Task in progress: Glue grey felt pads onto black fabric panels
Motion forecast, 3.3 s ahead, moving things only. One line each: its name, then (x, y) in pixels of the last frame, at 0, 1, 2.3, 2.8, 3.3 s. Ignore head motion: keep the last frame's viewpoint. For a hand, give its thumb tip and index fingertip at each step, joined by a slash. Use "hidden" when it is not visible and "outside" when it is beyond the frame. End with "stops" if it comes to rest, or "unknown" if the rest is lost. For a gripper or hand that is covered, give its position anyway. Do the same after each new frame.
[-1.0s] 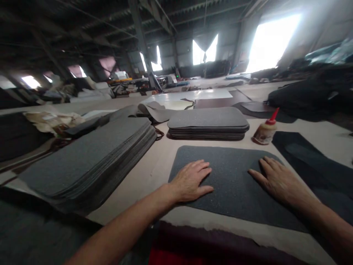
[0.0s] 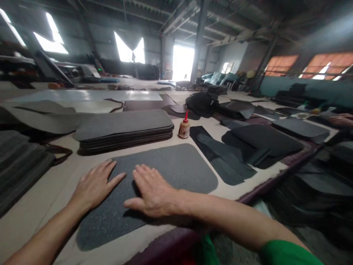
grey felt pad with black backing: (152, 184) (152, 184) (152, 184) (148, 186) (112, 70)
left hand: (120, 174)/(115, 162) (119, 182)/(124, 168) unknown
right hand: (123, 206)/(133, 171) (168, 161)/(171, 150) unknown

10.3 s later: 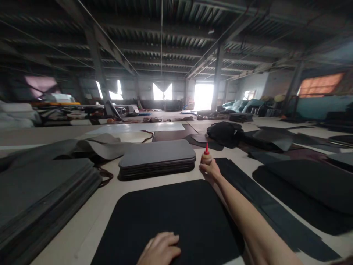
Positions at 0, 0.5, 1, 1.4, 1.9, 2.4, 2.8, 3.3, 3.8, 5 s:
glue bottle with red nozzle: hidden (200, 180) (165, 219) (139, 248) (131, 254) (125, 241) (122, 253) (131, 208) (135, 188) (220, 173)

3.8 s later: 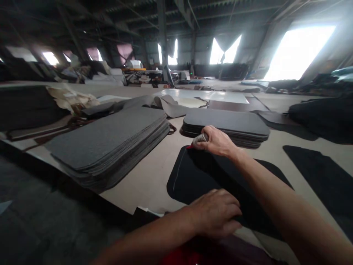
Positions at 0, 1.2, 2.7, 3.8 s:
glue bottle with red nozzle: (200, 141) (318, 162) (305, 226) (227, 166)
left hand: (242, 229)/(242, 218) (237, 222)/(245, 217) (194, 179)/(198, 177) (167, 176)/(176, 172)
right hand: (198, 144)/(203, 138) (311, 166)/(321, 161) (311, 239)/(307, 215) (228, 164)/(230, 157)

